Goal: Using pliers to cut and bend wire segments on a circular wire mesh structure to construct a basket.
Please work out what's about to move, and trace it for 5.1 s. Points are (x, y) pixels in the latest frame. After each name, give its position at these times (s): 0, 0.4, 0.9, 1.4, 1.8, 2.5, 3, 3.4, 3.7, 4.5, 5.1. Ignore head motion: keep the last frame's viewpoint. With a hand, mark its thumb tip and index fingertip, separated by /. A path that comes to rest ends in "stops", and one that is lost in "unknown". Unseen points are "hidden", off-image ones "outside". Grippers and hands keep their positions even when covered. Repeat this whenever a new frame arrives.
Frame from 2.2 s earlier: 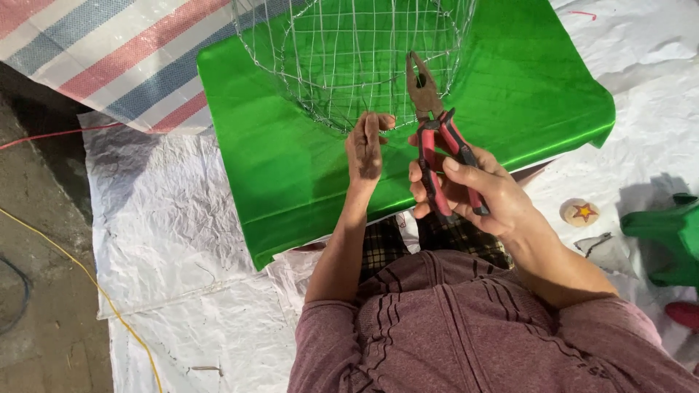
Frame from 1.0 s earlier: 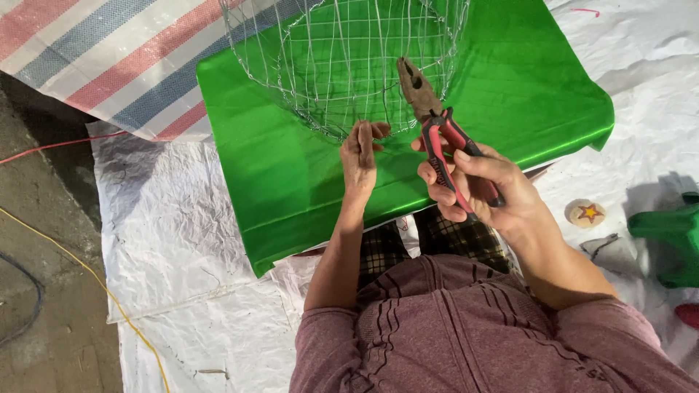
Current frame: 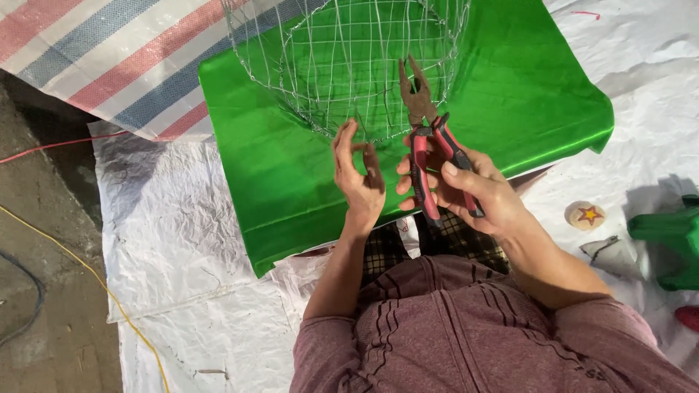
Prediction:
red and black pliers: (428, 129) (428, 128) (451, 135) (469, 40) (475, 42) (502, 59) (486, 74) (502, 60) (475, 73) (493, 48) (490, 40)
wire mesh basket: (347, 55) (347, 55) (350, 39) (345, 27) (351, 21) (358, 22) (358, 22) (356, 21) (358, 17) (355, 18) (352, 20)
left hand: (365, 142)/(351, 122) (362, 79)/(346, 53) outside (387, 12)/outside (388, 28)/outside (396, 43)/(371, 3) (398, 43)/(373, 4) (399, 37)/(367, 2) (396, 35)/outside (394, 36)/outside (391, 35)/outside
right hand: (447, 168)/(414, 141) (439, 170)/(414, 145) (457, 180)/(436, 155) (454, 101)/(451, 54) (455, 100)/(455, 65) (477, 117)/(481, 64) (476, 129)/(467, 90) (486, 116)/(482, 69) (472, 124)/(461, 108) (495, 98)/(482, 77) (489, 84)/(506, 31)

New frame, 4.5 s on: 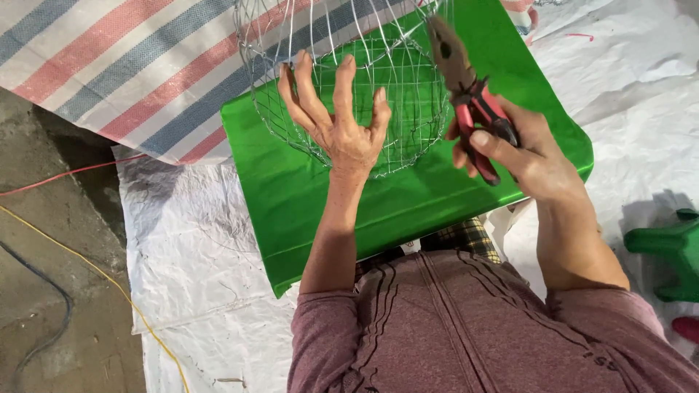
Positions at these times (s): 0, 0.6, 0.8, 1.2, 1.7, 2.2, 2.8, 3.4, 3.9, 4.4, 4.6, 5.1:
red and black pliers: (470, 95) (468, 85) (496, 72) (518, 64) (467, 88) (514, 79) (489, 83) (481, 90) (471, 73) (485, 91) (473, 77) (488, 83)
left hand: (381, 86)/(352, 59) (378, 85)/(348, 60) (380, 85)/(350, 60) (379, 87)/(350, 62) (377, 87)/(347, 62) (381, 84)/(345, 55) (401, 46)/(365, 67) (399, 45)/(366, 75) stops
right hand: (474, 139)/(462, 118) (471, 122)/(481, 78) (477, 111)/(492, 70) (493, 104)/(507, 69) (474, 126)/(480, 84) (495, 113)/(501, 91) (468, 118)/(477, 85) (465, 114)/(491, 69) (466, 114)/(483, 64) (467, 120)/(483, 76) (463, 116)/(478, 72) (470, 115)/(490, 69)

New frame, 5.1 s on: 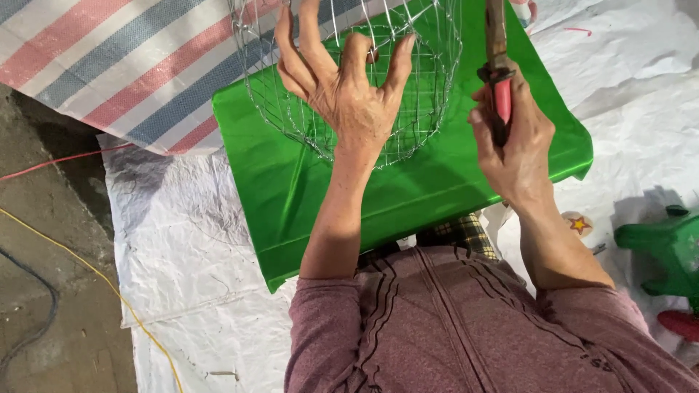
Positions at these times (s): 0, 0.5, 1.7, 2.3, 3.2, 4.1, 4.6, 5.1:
red and black pliers: (497, 73) (477, 75) (481, 77) (476, 66) (502, 83) (465, 78) (513, 60) (517, 49)
wire mesh basket: (346, 57) (347, 56) (344, 53) (345, 53) (347, 56) (344, 60) (347, 62) (349, 73)
left hand: (411, 33)/(370, 60) (407, 32)/(369, 58) (405, 30)/(368, 57) (407, 32)/(369, 57) (404, 31)/(371, 55) (375, 36)/(370, 42) (356, 52)/(343, 22) (290, 107)/(251, 91)
right hand: (477, 106)/(500, 58) (463, 113)/(473, 70) (465, 102)/(480, 63) (467, 108)/(477, 66) (489, 129)/(482, 90) (448, 115)/(455, 83) (492, 102)/(490, 69) (495, 79)/(499, 52)

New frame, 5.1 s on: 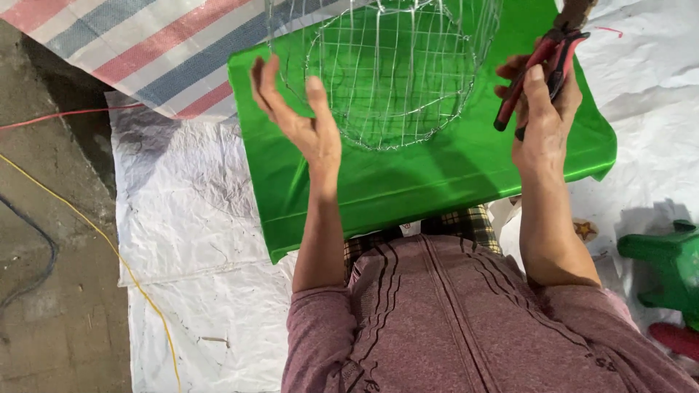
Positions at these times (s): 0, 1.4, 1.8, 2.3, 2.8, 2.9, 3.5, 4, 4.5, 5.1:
red and black pliers: (562, 39) (517, 43) (521, 94) (373, 171) (320, 171) (320, 171) (286, 129) (274, 97) (273, 93) (250, 75)
wire mesh basket: (382, 49) (381, 54) (377, 61) (377, 61) (407, 44) (413, 45) (408, 50) (398, 57) (394, 52) (398, 50)
left hand: (316, 80)/(276, 58) (360, 80)/(293, 68) (432, 185)/(417, 143) (394, 180)/(402, 163) (327, 184)/(354, 161) (334, 190)/(350, 159) (301, 154)/(282, 127) (288, 128)/(262, 96) (290, 120)/(261, 92) (275, 100)/(247, 77)
right hand: (535, 70)/(542, 41) (499, 70)/(517, 46) (497, 127)/(527, 88) (391, 222)/(377, 174) (531, 1)/outside (524, 9)/outside (515, 10)/outside (505, 38)/(491, 15) (497, 34)/(475, 23) (499, 37)/(469, 30)

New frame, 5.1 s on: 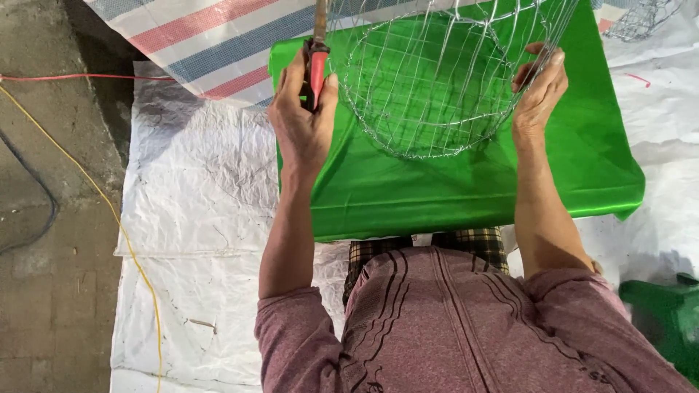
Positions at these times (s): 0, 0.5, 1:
red and black pliers: (317, 49) (328, 54) (294, 44)
left hand: (334, 79)/(313, 50) (335, 80)/(323, 55) (309, 74)/(296, 47)

